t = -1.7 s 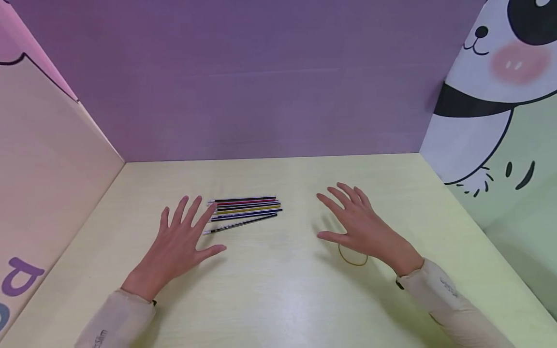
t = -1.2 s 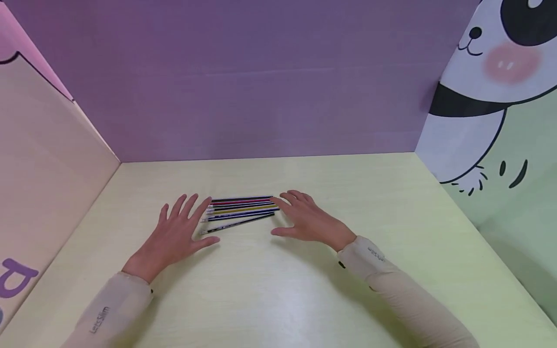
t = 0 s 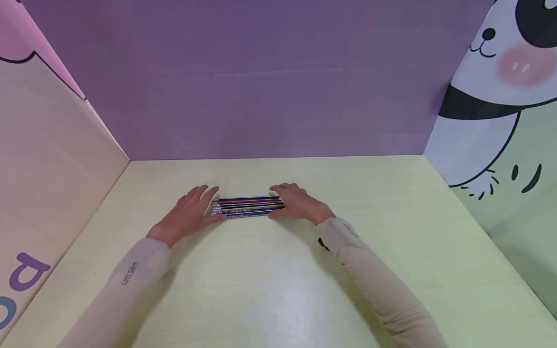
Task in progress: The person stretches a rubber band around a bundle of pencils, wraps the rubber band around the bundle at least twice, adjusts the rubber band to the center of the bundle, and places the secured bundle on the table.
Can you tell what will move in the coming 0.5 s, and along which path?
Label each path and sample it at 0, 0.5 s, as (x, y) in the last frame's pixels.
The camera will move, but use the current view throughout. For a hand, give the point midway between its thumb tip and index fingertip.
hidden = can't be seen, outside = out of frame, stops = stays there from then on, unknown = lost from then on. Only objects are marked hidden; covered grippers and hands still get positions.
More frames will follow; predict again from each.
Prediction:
left hand: (215, 201) (194, 174)
right hand: (262, 199) (276, 163)

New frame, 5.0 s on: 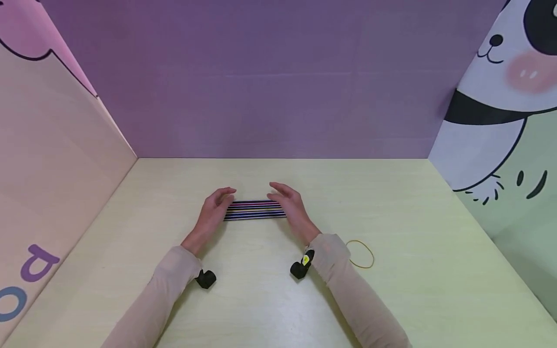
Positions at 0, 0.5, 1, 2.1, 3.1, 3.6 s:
left hand: (228, 192) (240, 192) (231, 207) (226, 210) (230, 213) (232, 214)
right hand: (263, 188) (254, 181) (264, 205) stops

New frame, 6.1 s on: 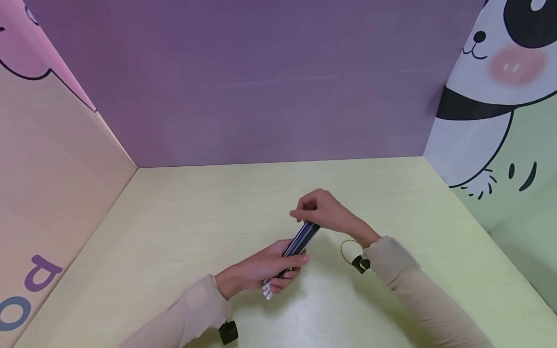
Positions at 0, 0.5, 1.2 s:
right hand: (288, 217) (284, 206) (287, 180)

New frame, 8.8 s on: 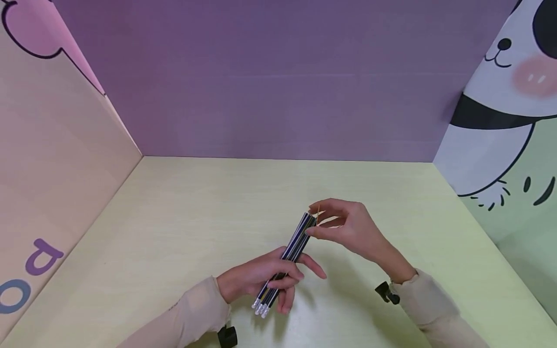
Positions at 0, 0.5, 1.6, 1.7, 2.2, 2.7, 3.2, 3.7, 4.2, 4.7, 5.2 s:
bundle of striped pencils: (285, 263) (286, 264) (273, 240) (271, 236) (272, 245) (273, 255) (277, 259) (277, 253) (269, 235) (275, 236) (274, 237)
yellow rubber band: (318, 216) (306, 237) (301, 218) (299, 219) (296, 237) (303, 236) (302, 241) (299, 243) (295, 217) (301, 214) (300, 215)
left hand: (304, 272) (306, 271) (291, 241) (290, 240) (286, 254) (285, 270) (283, 273) (280, 265) (277, 245) (288, 246) (287, 250)
right hand: (299, 223) (291, 239) (296, 216) (292, 221) (290, 238) (294, 243) (298, 242) (300, 241) (289, 233) (303, 232) (300, 233)

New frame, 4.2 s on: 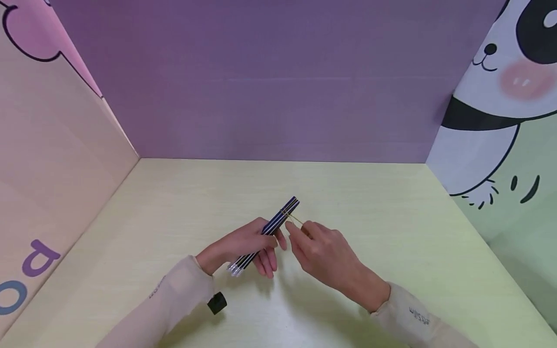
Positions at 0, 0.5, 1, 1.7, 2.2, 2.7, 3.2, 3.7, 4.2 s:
bundle of striped pencils: (265, 234) (271, 234) (270, 236) (265, 231) (267, 232) (276, 242) (283, 254) (283, 260) (275, 251)
yellow rubber band: (291, 216) (296, 213) (295, 214) (295, 211) (297, 210) (301, 222) (308, 239) (308, 248) (299, 238)
left hand: (274, 244) (284, 245) (283, 248) (280, 243) (283, 246) (288, 253) (289, 265) (281, 268) (272, 258)
right hand: (285, 231) (298, 231) (296, 231) (297, 218) (304, 217) (299, 229) (302, 245) (306, 249) (300, 236)

